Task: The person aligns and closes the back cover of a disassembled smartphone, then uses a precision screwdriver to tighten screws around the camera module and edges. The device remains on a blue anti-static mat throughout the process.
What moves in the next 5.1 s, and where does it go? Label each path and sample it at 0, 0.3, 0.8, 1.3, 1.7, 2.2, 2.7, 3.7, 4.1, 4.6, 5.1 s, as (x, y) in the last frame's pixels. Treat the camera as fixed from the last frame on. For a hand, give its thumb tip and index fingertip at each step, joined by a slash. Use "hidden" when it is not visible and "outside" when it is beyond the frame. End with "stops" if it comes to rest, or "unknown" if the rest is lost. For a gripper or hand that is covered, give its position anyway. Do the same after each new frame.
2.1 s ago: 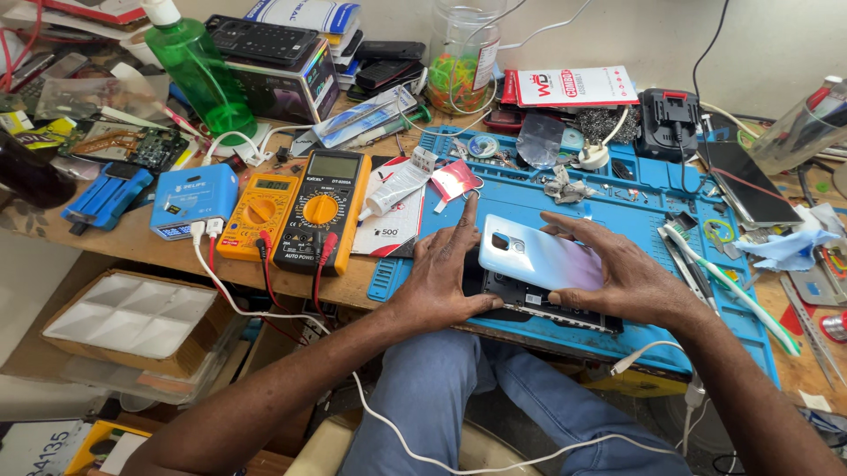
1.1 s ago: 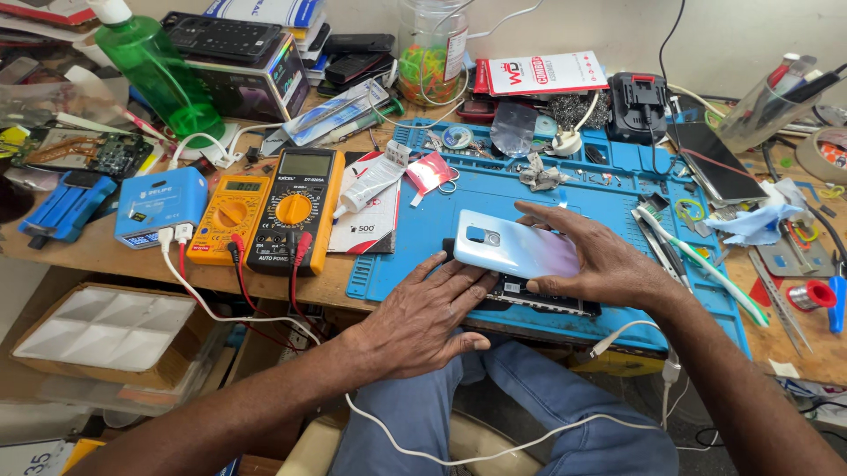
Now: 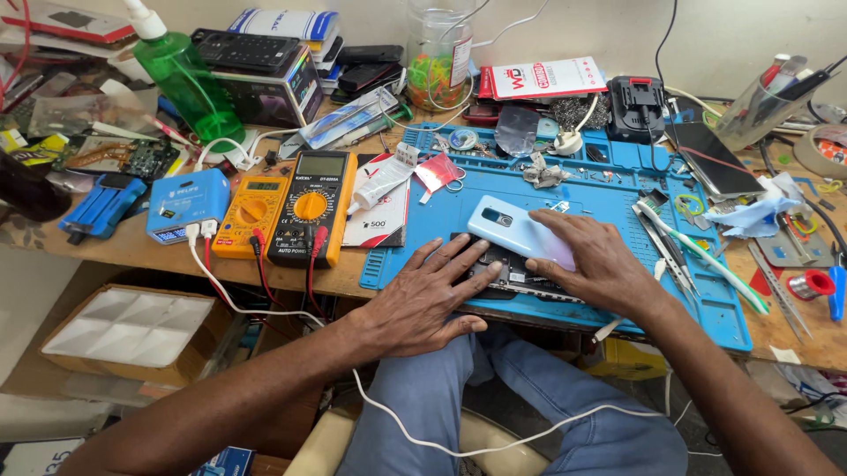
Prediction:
black and silver precision screwdriver: (671, 245) (671, 245) (671, 245) (671, 245) (674, 250) (704, 190) (570, 157) (569, 279) (568, 282) (563, 286) (521, 256)
left hand: (484, 328)/(495, 265) (464, 336)/(476, 279) (457, 338)/(470, 284) (485, 330)/(487, 278) (485, 334)/(488, 285) (481, 332)/(484, 283) (480, 331)/(481, 284) stops
right hand: (529, 267)/(532, 211) (521, 300)/(515, 265) (509, 318)/(503, 289) (680, 250)/(685, 233) (687, 251)/(694, 244) (692, 196)/(702, 189) (563, 172)/(590, 132) (554, 291)/(639, 263) (555, 294)/(629, 271) (550, 298)/(622, 276) (522, 283)/(553, 236)

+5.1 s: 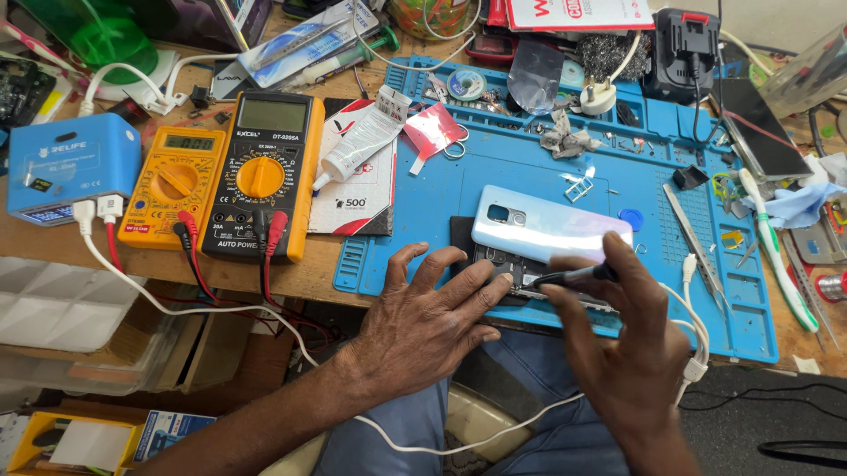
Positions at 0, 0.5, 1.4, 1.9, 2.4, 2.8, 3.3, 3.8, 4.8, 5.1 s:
black and silver precision screwdriver: (572, 276) (568, 268) (573, 247) (549, 260) (696, 149) (654, 132) (640, 138) (661, 148) (565, 281) (563, 281)
left hand: (495, 340)/(503, 282) (496, 336)/(505, 281) (497, 337)/(508, 278) (499, 333)/(512, 274) (498, 333)/(502, 277) (497, 337)/(497, 280) (499, 337)/(495, 281) (499, 335)/(492, 278) (462, 319)/(456, 270) (463, 320)/(458, 268)
right hand: (557, 297)/(617, 249) (537, 283)/(559, 225) (536, 273)/(558, 204) (551, 281)/(571, 217) (682, 153)/(752, 93) (647, 133)/(705, 68) (630, 139)/(682, 73) (652, 145)/(729, 72) (550, 282)/(624, 244) (547, 283)/(623, 241)

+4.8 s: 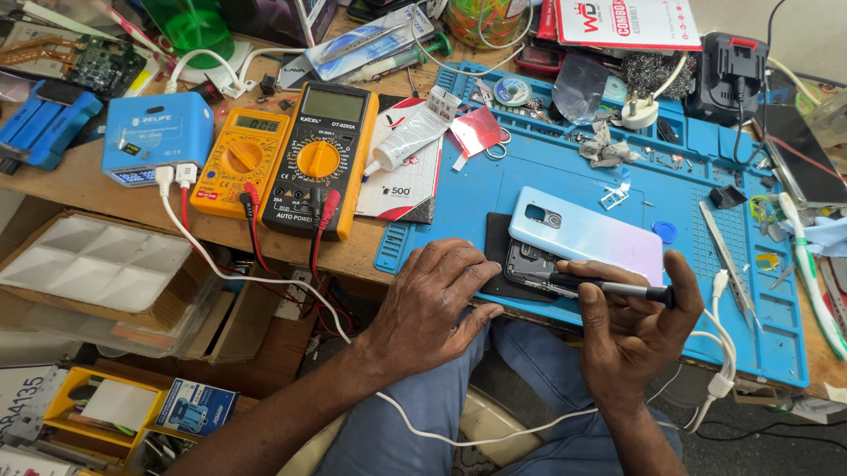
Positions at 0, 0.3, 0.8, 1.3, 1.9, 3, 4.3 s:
black and silver precision screwdriver: (602, 287) (601, 286) (595, 286) (596, 286) (552, 249) (544, 234) (739, 258)
left hand: (496, 315)/(495, 267) (497, 316)/(497, 266) (502, 347)/(517, 280) (500, 336)/(505, 277) (505, 347)/(524, 280) (505, 348)/(530, 283) (512, 259)/(528, 181)
right hand: (586, 287)/(666, 255) (583, 288)/(666, 251) (579, 290)/(654, 253) (585, 290)/(664, 253) (528, 268)/(546, 207) (516, 258)/(522, 190) (778, 235)/(780, 218)

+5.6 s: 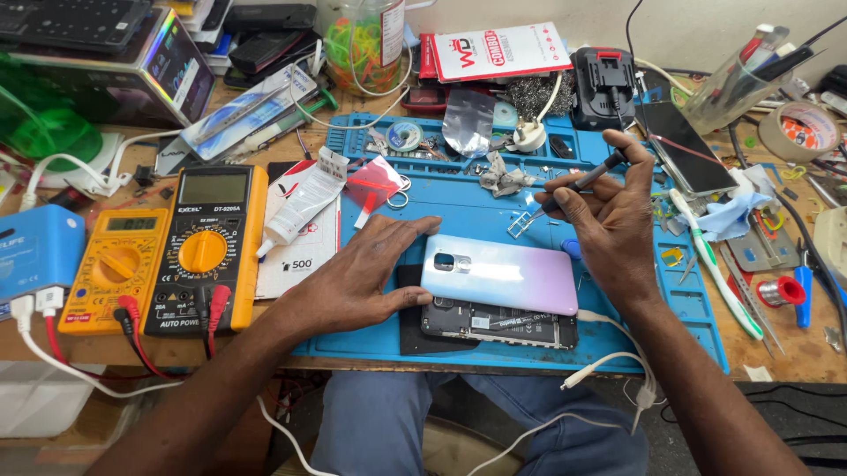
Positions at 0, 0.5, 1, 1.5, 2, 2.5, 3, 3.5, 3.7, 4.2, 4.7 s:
blue-pink gradient phone back cover: (499, 275) (456, 287) stops
black and silver precision screwdriver: (580, 184) (556, 270) (522, 285) (514, 285) (491, 303) (453, 297) (466, 283) (464, 294) (457, 287) (606, 190) (584, 199)
left hand: (427, 306)/(434, 225) (421, 356)/(429, 313) (423, 380)/(435, 328) (422, 381)/(433, 328) (422, 381)/(433, 328) (423, 383)/(428, 331) (424, 385)/(431, 334) (421, 385)/(429, 337) (419, 385)/(426, 336) (421, 373)/(420, 312) (424, 373)/(420, 309)
right hand: (561, 194)/(604, 139) (543, 261)/(606, 225) (505, 280)/(569, 246) (498, 281)/(559, 247) (469, 308)/(506, 269) (442, 304)/(448, 244) (451, 307)/(454, 251) (451, 311)/(452, 254) (449, 314)/(447, 259) (599, 195)/(647, 139) (576, 199)/(616, 144)

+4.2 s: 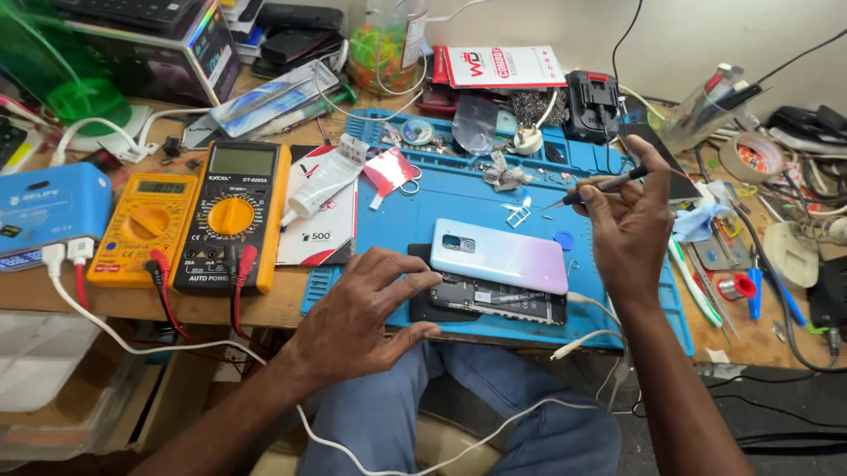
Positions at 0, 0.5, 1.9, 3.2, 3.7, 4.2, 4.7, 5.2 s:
black and silver precision screwdriver: (596, 189) (577, 196) (504, 279) (448, 264) (462, 249) (445, 255) (595, 183) (579, 192)
left hand: (433, 337)/(435, 282) (436, 337)/(434, 280) (421, 314)/(431, 281) (427, 326)/(440, 299) (429, 330)/(444, 298) (435, 337)/(448, 304) (427, 333)/(445, 288) (428, 323)/(436, 266)
right hand: (590, 194)/(631, 148) (570, 197)/(605, 150) (497, 283)/(541, 241) (439, 272)/(443, 223) (441, 273)/(441, 218) (439, 280)/(429, 223) (572, 188)/(614, 138) (569, 192)/(603, 148)

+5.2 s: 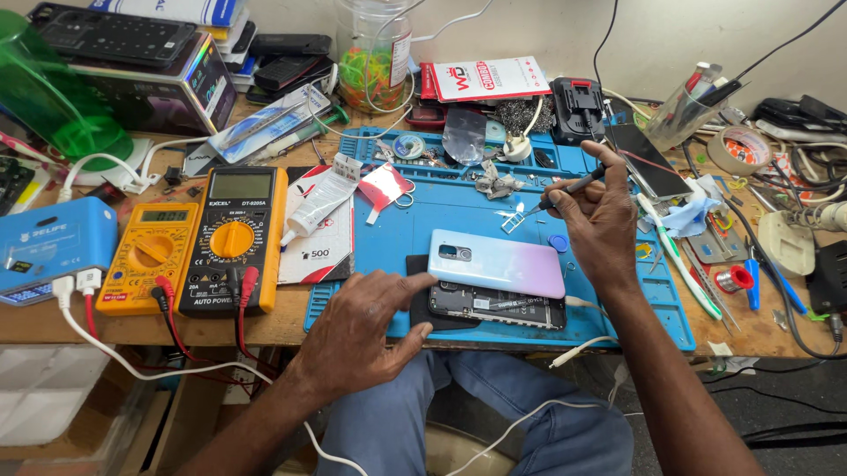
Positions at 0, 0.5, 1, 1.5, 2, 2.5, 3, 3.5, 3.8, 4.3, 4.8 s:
blue-pink gradient phone back cover: (496, 263) (497, 263) (493, 262) (492, 282) stops
black and silver precision screwdriver: (566, 192) (589, 207) (592, 215) (534, 223) (522, 237) (523, 223) (520, 217) stops
left hand: (427, 329)/(431, 272) (440, 288)/(449, 213) (439, 286)/(452, 207) (434, 308)/(448, 226) (434, 313)/(446, 229) (438, 325)/(445, 245) (430, 325)/(442, 251) (435, 340)/(447, 252) (445, 347)/(446, 252) (444, 341)/(448, 249) (437, 336)/(453, 246)
right hand: (557, 193)/(586, 148) (578, 200)/(622, 159) (584, 212)/(632, 172) (528, 220)/(566, 172) (515, 235)/(555, 188) (511, 225)/(545, 178) (513, 217)/(542, 172) (515, 222)/(543, 180) (514, 223)/(541, 181) (512, 225)/(541, 181) (507, 229)/(534, 179)

